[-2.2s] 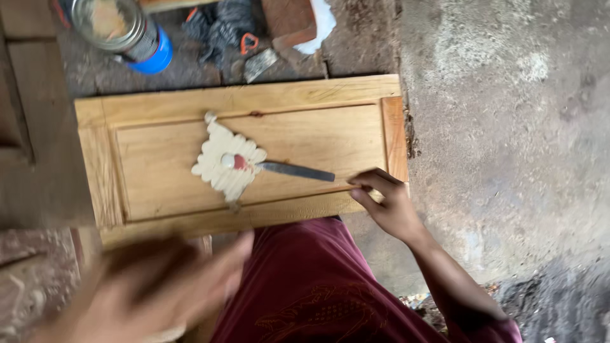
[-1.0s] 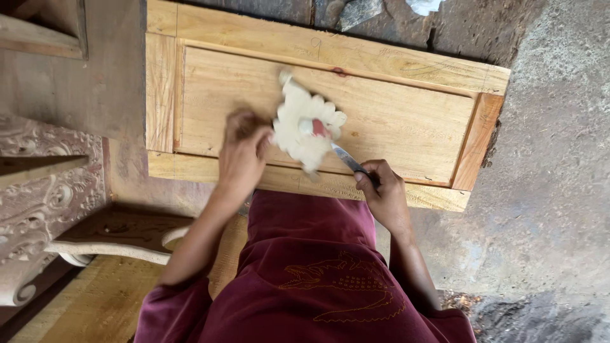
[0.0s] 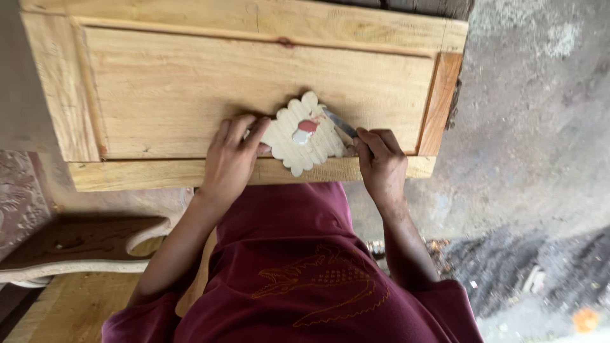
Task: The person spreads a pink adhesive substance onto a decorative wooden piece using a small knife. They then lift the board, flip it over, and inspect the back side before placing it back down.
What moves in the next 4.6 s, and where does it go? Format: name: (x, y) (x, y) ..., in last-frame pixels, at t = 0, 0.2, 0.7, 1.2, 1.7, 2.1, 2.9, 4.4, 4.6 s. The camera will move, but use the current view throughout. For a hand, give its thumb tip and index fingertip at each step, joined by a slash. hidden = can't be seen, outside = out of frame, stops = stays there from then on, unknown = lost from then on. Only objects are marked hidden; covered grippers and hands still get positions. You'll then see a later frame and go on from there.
scalloped decorative wooden piece: (301, 135) (303, 132) (304, 126) (303, 119) (300, 120) (301, 120) (308, 121) stops
small knife with dark handle: (349, 131) (345, 135) (340, 118) (328, 130) (310, 145) (319, 122) (331, 121) (331, 132) (333, 128)
right hand: (358, 140)/(360, 132) (357, 140)/(358, 133) (352, 124)/(353, 122) (351, 137)/(352, 134) (337, 152)/(337, 147) (351, 139)/(348, 137) (358, 138)/(350, 139) (358, 131)/(351, 127) (355, 132)/(350, 127)

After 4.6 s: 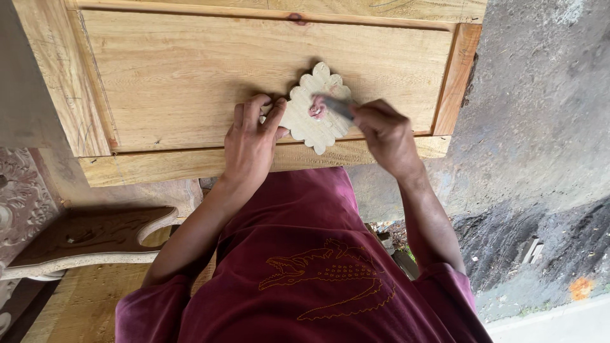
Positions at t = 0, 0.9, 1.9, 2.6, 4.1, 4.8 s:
small knife with dark handle: (350, 113) (353, 128) (361, 112) (348, 118) (350, 115) (361, 109)
right hand: (363, 118)/(357, 112) (363, 139)/(360, 133) (373, 125)/(367, 121) (367, 122)/(362, 121) (375, 122)/(360, 120) (375, 109)/(359, 105)

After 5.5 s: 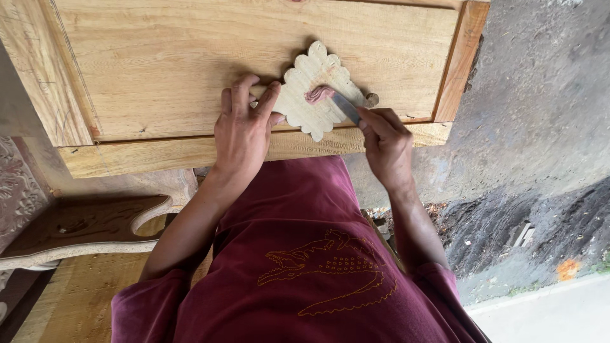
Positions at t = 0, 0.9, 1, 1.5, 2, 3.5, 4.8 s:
small knife with dark handle: (355, 115) (344, 107) (352, 111) (352, 93) (357, 101) (362, 101) (359, 114)
right hand: (365, 124)/(359, 117) (362, 113)/(355, 112) (364, 113)/(355, 112) (361, 104)/(354, 101) (368, 105)/(360, 100) (364, 107)/(362, 106) (372, 114)/(362, 106)

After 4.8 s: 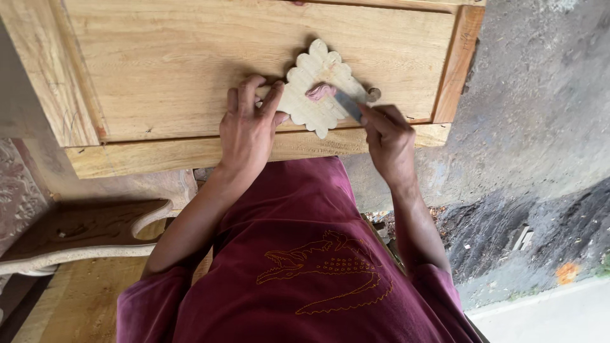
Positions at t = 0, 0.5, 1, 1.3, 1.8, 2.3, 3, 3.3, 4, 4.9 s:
scalloped decorative wooden piece: (318, 90) (317, 88) (319, 90) (317, 89) (318, 88) (321, 88) (321, 87) (321, 90) (323, 90) (336, 92)
small knife with dark handle: (356, 113) (355, 102) (352, 113) (361, 100) (359, 109) (333, 127) (347, 102) (351, 109) (349, 103) (432, 148)
left hand: (284, 119)/(278, 86) (284, 118)/(279, 85) (286, 119)/(280, 87) (286, 120)/(279, 87) (287, 120)/(279, 86) (288, 118)/(283, 85) (288, 120)/(283, 86) (287, 119)/(282, 88) (289, 120)/(283, 88) (303, 123)/(299, 85)
right hand: (369, 113)/(360, 106) (360, 110)/(357, 110) (364, 119)/(356, 111) (369, 111)/(359, 108) (370, 112)/(364, 104) (345, 126)/(340, 118) (368, 108)/(360, 105) (367, 111)/(359, 105) (363, 114)/(350, 109) (425, 161)/(436, 148)

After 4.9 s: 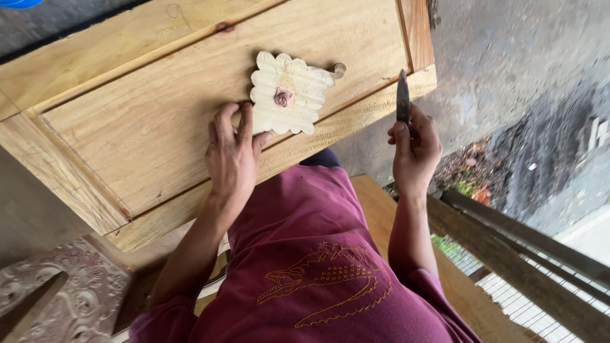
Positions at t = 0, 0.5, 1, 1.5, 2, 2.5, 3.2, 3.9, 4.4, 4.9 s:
scalloped decorative wooden piece: (286, 94) (322, 127) (329, 117) (328, 111) (334, 113) (334, 114) (334, 115) (333, 116) (336, 114) (340, 111)
small knife with dark handle: (402, 107) (421, 144) (360, 161) (353, 159) (344, 151) (376, 157) (371, 158) (392, 133) (369, 168) (361, 162)
left hand: (270, 134)/(247, 103) (283, 98)/(304, 87) (308, 79)/(317, 76) (310, 74)/(310, 68) (307, 71)/(318, 70) (312, 72)/(320, 72) (310, 75)/(319, 74) (318, 77)/(324, 73) (310, 68)/(324, 69) (323, 72)/(325, 70)
right hand: (401, 122)/(406, 105) (422, 153)/(425, 142) (362, 168)/(362, 158) (356, 166)/(351, 160) (351, 151)/(349, 155) (385, 165)/(386, 158) (378, 161)/(376, 154) (401, 147)/(395, 140) (371, 172)/(371, 167) (364, 163)/(363, 165)

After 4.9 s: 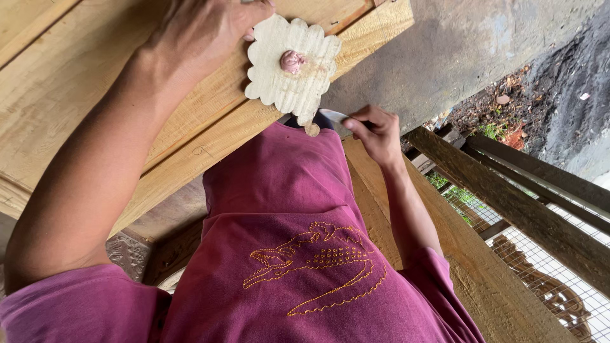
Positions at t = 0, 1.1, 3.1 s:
right hand: (347, 122)/(347, 123) (339, 125)/(339, 121) (355, 117)/(351, 109)

